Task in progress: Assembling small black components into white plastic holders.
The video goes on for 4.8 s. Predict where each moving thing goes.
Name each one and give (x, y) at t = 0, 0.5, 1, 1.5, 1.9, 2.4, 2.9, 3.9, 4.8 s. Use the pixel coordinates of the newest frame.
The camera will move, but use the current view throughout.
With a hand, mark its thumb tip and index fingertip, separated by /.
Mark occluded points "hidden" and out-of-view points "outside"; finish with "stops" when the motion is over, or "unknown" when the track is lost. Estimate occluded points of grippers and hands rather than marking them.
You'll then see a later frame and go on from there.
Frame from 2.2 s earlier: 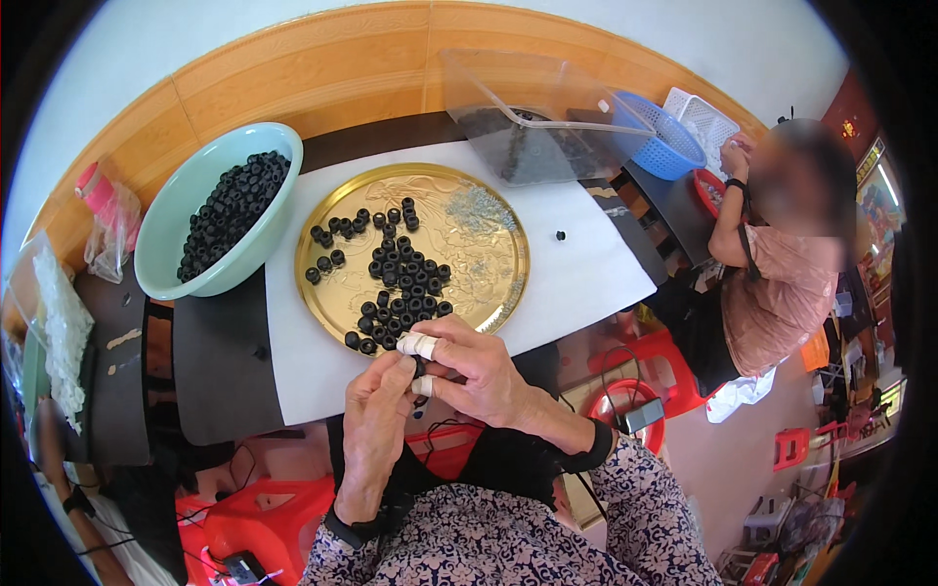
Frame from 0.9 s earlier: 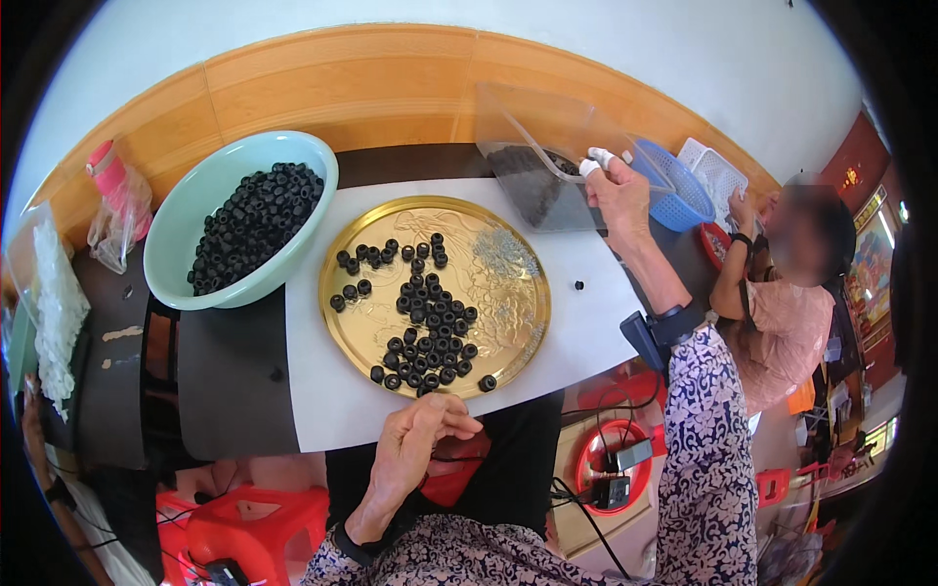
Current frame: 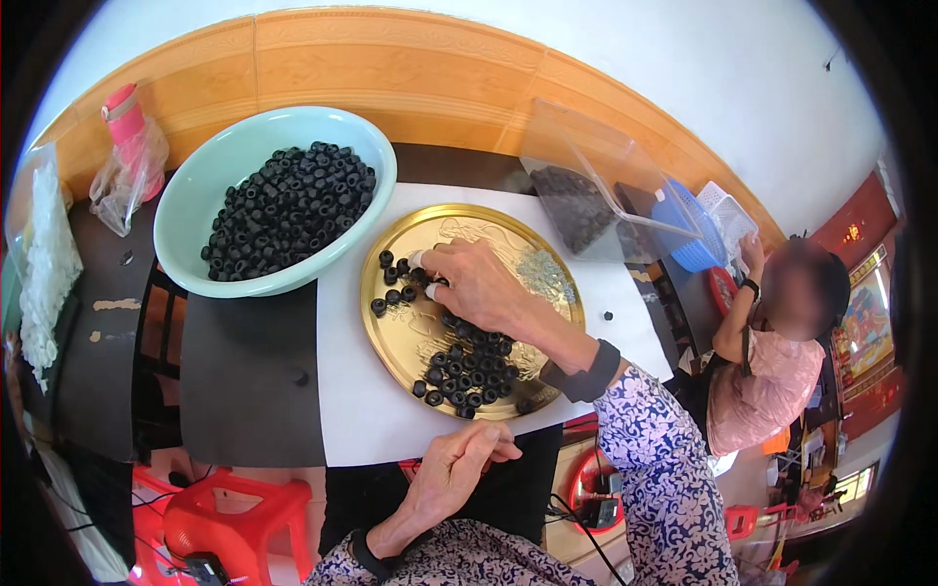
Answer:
black plastic ring: hidden hidden hidden (453, 401) (478, 420) (501, 442) (513, 449) (514, 417) (507, 414)
left hand: (490, 429)/(507, 441) (486, 426)/(504, 436) (491, 428)/(506, 437) (434, 409)/(461, 393) (462, 424)/(478, 405) (494, 447)/(508, 434) (506, 456)/(519, 447) (501, 423)/(520, 402) (504, 420)/(516, 403)
right hand: (437, 291)/(424, 268) (436, 289)/(428, 280) (424, 314)/(414, 298) (467, 412)/(460, 389) (501, 434)/(501, 420) (543, 330)/(540, 318) (526, 356)/(525, 341) (531, 408)/(524, 392) (527, 408)/(521, 397)

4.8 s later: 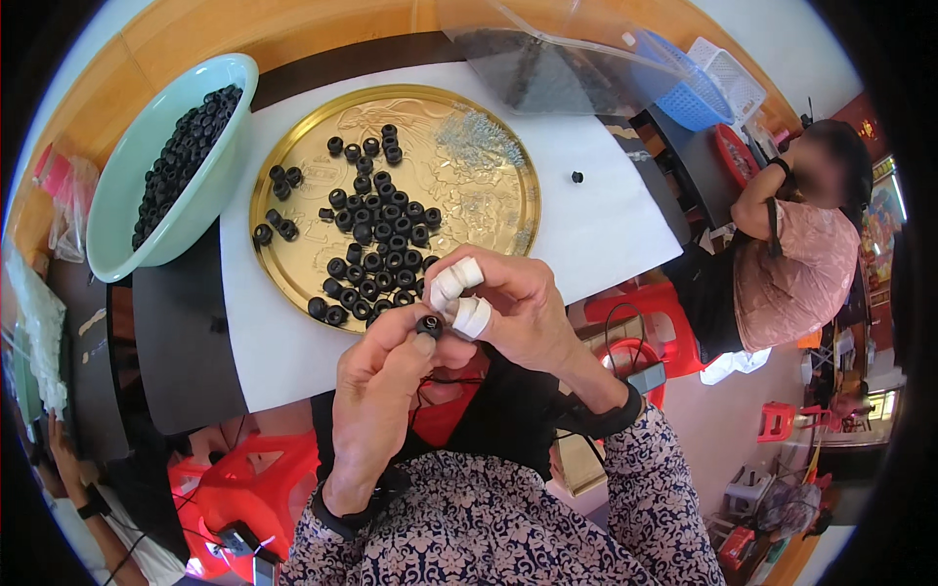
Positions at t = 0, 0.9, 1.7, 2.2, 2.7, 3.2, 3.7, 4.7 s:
black plastic ring: (429, 327) (412, 354) (396, 344) (408, 346) (411, 347) (413, 350) (413, 350) (421, 350)
small black plastic insert: (327, 214) hidden (397, 335) (413, 335) (416, 341) (419, 342) (419, 341) hidden
left hand: (422, 336)/(443, 310) (404, 361)/(418, 338) (394, 353)/(411, 328) (409, 358)/(416, 322) (414, 361)/(420, 326) (411, 360)/(419, 328) (415, 362)/(420, 331) (410, 354)/(427, 329)
right hand: (448, 316)/(438, 301) (347, 222)/(330, 210) (411, 336)/(392, 316) (429, 338)/(415, 319) (429, 347)/(425, 327) (433, 349)/(421, 324) (431, 352)/(419, 316) (419, 369)/(414, 330)

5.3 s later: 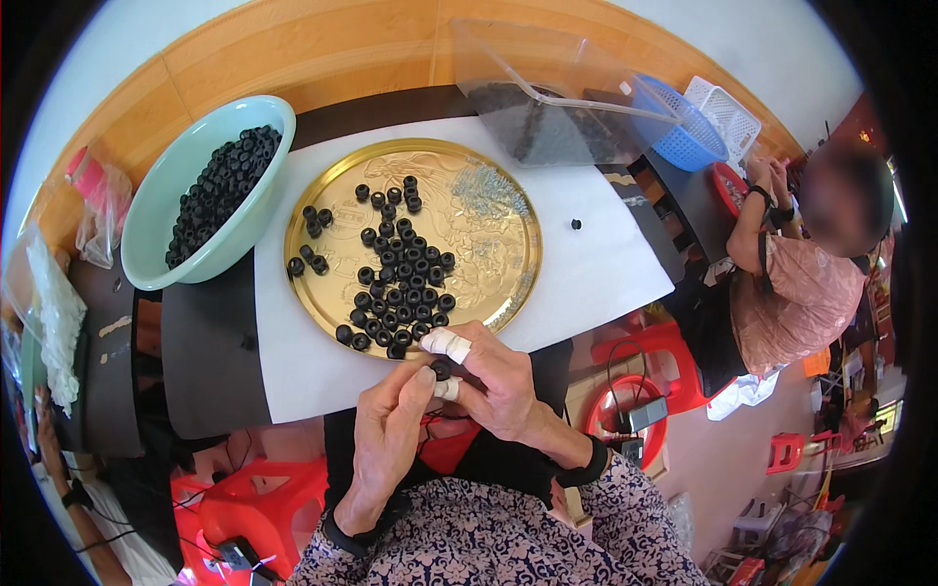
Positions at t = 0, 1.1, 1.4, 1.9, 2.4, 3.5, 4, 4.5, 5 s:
black plastic ring: (440, 369) (482, 293) hidden hidden hidden hidden hidden hidden hidden
black plastic ring: (447, 261) (447, 261) (447, 261) (448, 260) (432, 349) (431, 370) stops
left hand: (430, 369)/(447, 362) (408, 363)/(447, 378) (417, 365)/(458, 376) (422, 369)/(460, 385) (420, 362)/(434, 342) (433, 380)/(439, 361) (427, 378)/(438, 356) stops
right hand: (433, 387)/(433, 340) (483, 305)/(474, 272) (583, 87)/(583, 79) (461, 266)/(452, 247) (451, 365)/(431, 337) (504, 229)/(494, 219) (502, 229)/(497, 221) (494, 241)/(481, 227) (474, 275)/(467, 258)

